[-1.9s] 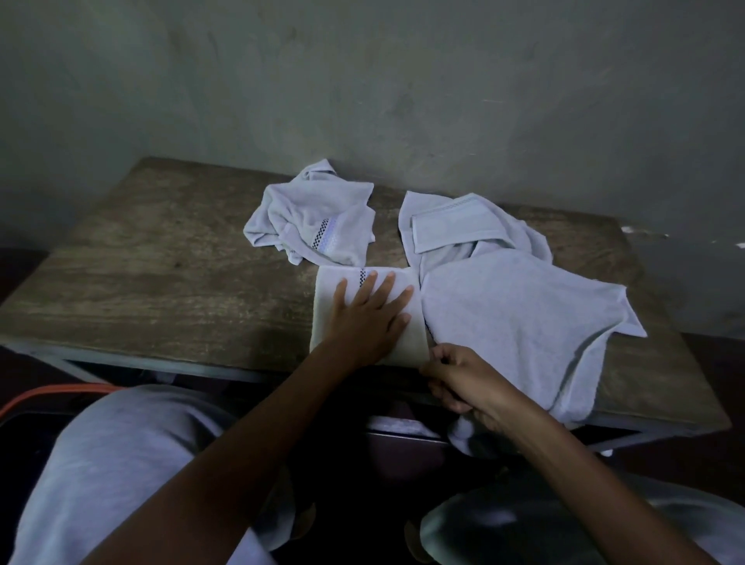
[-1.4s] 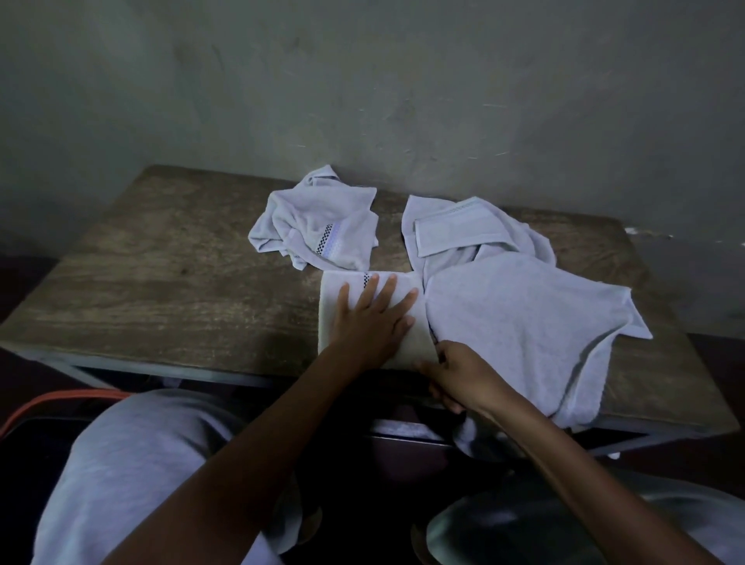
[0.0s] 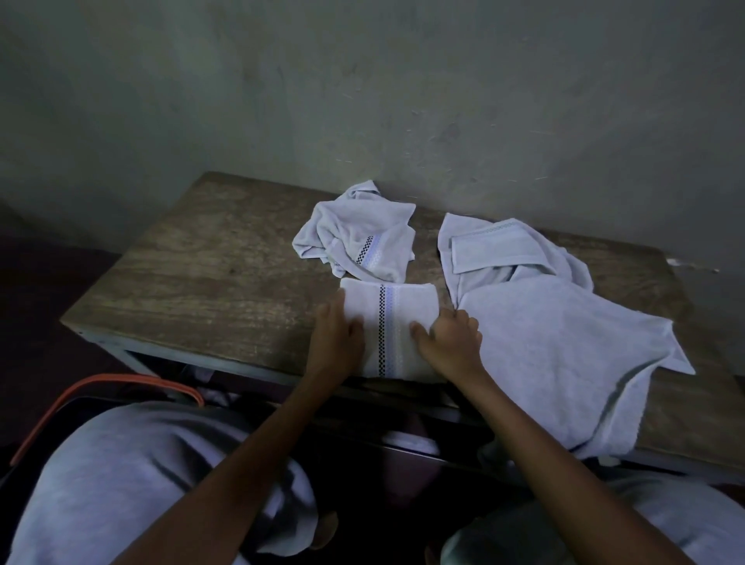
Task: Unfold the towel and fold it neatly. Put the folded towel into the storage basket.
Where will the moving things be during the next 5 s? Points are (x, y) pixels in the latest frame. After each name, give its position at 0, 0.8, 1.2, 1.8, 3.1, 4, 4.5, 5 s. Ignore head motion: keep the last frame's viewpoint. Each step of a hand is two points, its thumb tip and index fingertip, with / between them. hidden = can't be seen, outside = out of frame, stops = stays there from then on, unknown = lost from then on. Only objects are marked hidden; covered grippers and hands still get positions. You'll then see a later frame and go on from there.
white towel with checkered stripe: (389, 330) (327, 315) (73, 390) outside (104, 489) (132, 464) stops
left hand: (356, 319)/(338, 290) (272, 296)/(253, 266) outside outside (82, 513)/(54, 519) outside outside (312, 291)/(297, 267)
right hand: (413, 322)/(441, 299) (386, 288)/(385, 259) (173, 304)/(153, 259) outside (127, 451)/(114, 441) (29, 436)/(45, 411) (47, 309)/(88, 281) (348, 290)/(366, 277)

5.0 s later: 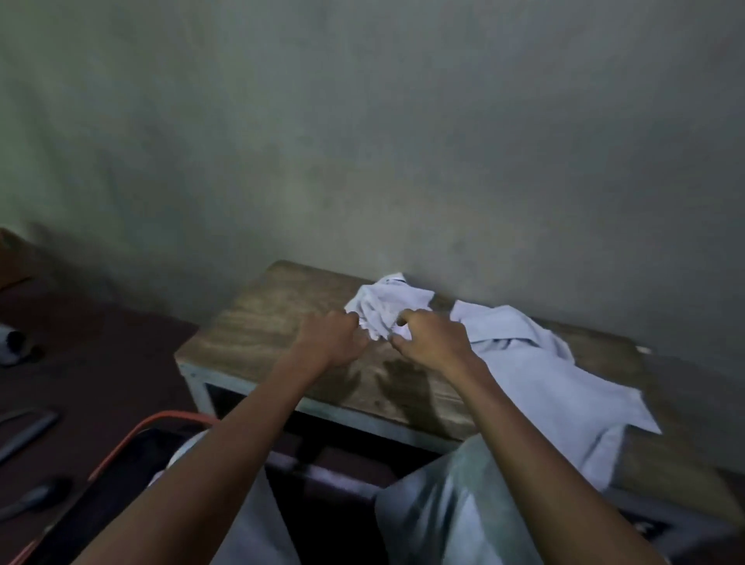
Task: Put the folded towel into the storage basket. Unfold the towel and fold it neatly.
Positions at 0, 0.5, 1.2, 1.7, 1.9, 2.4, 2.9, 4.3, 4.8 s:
white towel with checkered stripe: (561, 408) (561, 408) (552, 409) (568, 415) (607, 398) (593, 268) (571, 270) (561, 277) (557, 304)
left hand: (367, 333)/(355, 319) (511, 396)/(492, 382) (597, 482)/(561, 468) (576, 405)/(568, 405) (578, 318)/(573, 317) (581, 145)/(575, 145) (512, 155)/(515, 156) (456, 193)/(450, 198) (539, 195)/(541, 201)
right hand: (391, 331)/(401, 326) (547, 386)/(551, 377) (612, 461)/(607, 455) (611, 414)/(601, 412) (619, 341)/(626, 346) (645, 187)/(644, 186) (650, 208)/(639, 208) (703, 204)/(696, 211) (566, 209)/(574, 209)

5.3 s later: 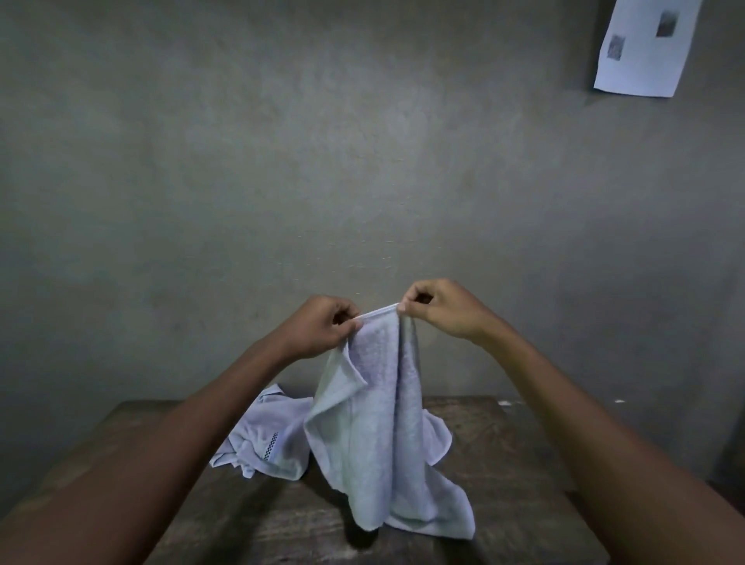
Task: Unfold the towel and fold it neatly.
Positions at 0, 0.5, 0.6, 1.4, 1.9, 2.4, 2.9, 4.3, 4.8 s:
white towel with checkered stripe: (378, 425) (394, 396) (395, 395) (408, 418) (408, 377) (367, 335) (359, 364) (340, 451) (342, 474)
left hand: (359, 322)/(357, 328) (350, 290)/(356, 295) (353, 286)/(357, 287) (386, 309)/(385, 311) (335, 263)/(323, 276) (277, 151)/(280, 152) (258, 160)/(262, 164) (269, 386)/(266, 386) (266, 496)/(270, 493)
right hand: (396, 307)/(404, 312) (455, 286)/(461, 295) (457, 295)/(464, 304) (438, 266)/(441, 270) (505, 202)/(507, 206) (501, 147)/(495, 140) (488, 161)/(486, 170) (422, 374)/(417, 375) (418, 486)/(414, 489)

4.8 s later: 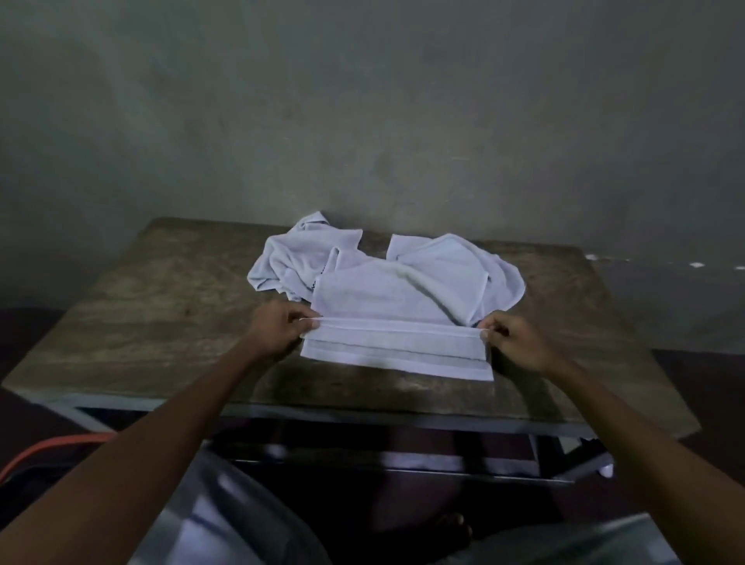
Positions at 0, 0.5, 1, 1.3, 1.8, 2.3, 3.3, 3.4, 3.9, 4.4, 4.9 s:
white towel with checkered stripe: (398, 312) (400, 315) (399, 317) (399, 316) (399, 311) (425, 244) (436, 157) (443, 209) (440, 126) (419, 285) (392, 312)
left hand: (315, 324)/(319, 321) (315, 335)/(319, 334) (311, 349)/(315, 343) (307, 353)/(313, 348) (307, 342)/(307, 343) (300, 177)/(297, 181) outside outside/(249, 12) outside (246, 112)/(248, 119) (294, 246)/(297, 243)
right hand: (485, 333)/(480, 335) (493, 342)/(486, 343) (486, 373)/(481, 368) (488, 383)/(480, 362) (481, 365)/(479, 361) (572, 193)/(577, 190) outside outside/(671, 9) outside (620, 105)/(607, 126) (500, 250)/(496, 253)

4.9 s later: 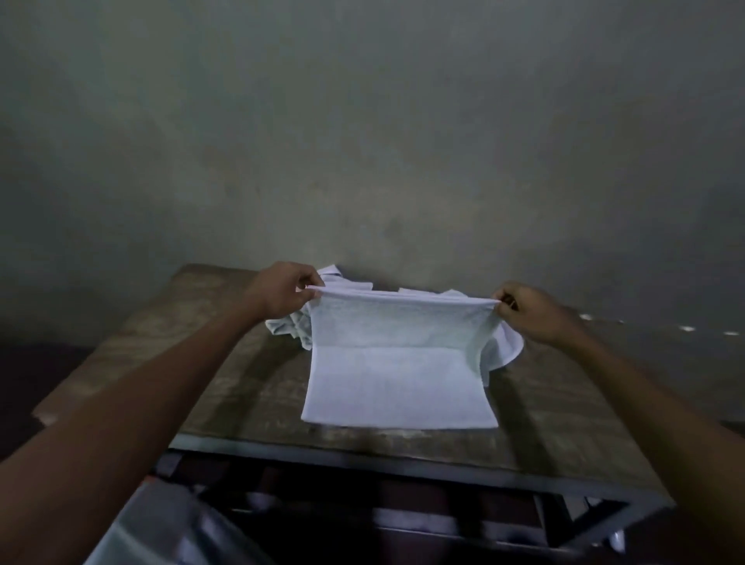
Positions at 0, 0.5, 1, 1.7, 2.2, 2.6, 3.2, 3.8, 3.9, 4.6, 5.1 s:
white towel with checkered stripe: (399, 359) (397, 388) (398, 388) (404, 381) (439, 245) (435, 317) (414, 429) (412, 415) stops
left hand: (315, 295)/(318, 293) (310, 408)/(309, 403) (318, 426)/(315, 414) (307, 386)/(306, 381) (307, 213)/(316, 211) (316, 273)/(322, 271) (322, 385)/(332, 381) (351, 376)/(342, 361) (386, 406)/(377, 376) (371, 402)/(353, 384) (423, 407)/(399, 386)
right hand: (498, 306)/(494, 309) (492, 402)/(481, 397) (488, 424)/(483, 412) (493, 388)/(491, 384) (569, 232)/(565, 232) (557, 285)/(558, 283) (500, 391)/(497, 395) (479, 395)/(484, 382) (452, 409)/(452, 389) (460, 394)/(479, 368) (493, 401)/(500, 375)

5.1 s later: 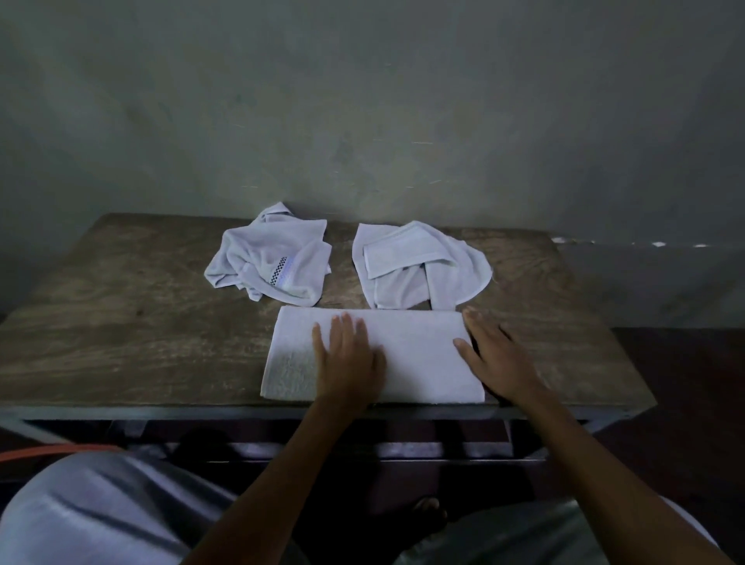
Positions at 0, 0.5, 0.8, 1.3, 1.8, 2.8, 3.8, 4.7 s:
white towel with checkered stripe: (375, 355) (372, 356) (372, 356) (360, 349) (328, 341) (352, 383) (347, 361) (344, 347)
left hand: (383, 352)/(359, 331) (484, 412)/(459, 371) (481, 401)/(467, 384) (427, 360)/(418, 355) (278, 360)/(282, 363) (301, 343)/(302, 342) (307, 320)/(302, 325) (289, 373)/(294, 385)
right hand: (456, 339)/(466, 310) (464, 323)/(464, 319) (459, 319)/(464, 331) (449, 292)/(444, 274) (331, 284)/(326, 280) (380, 342)/(399, 343) (374, 317)/(393, 328) (310, 336)/(331, 311)

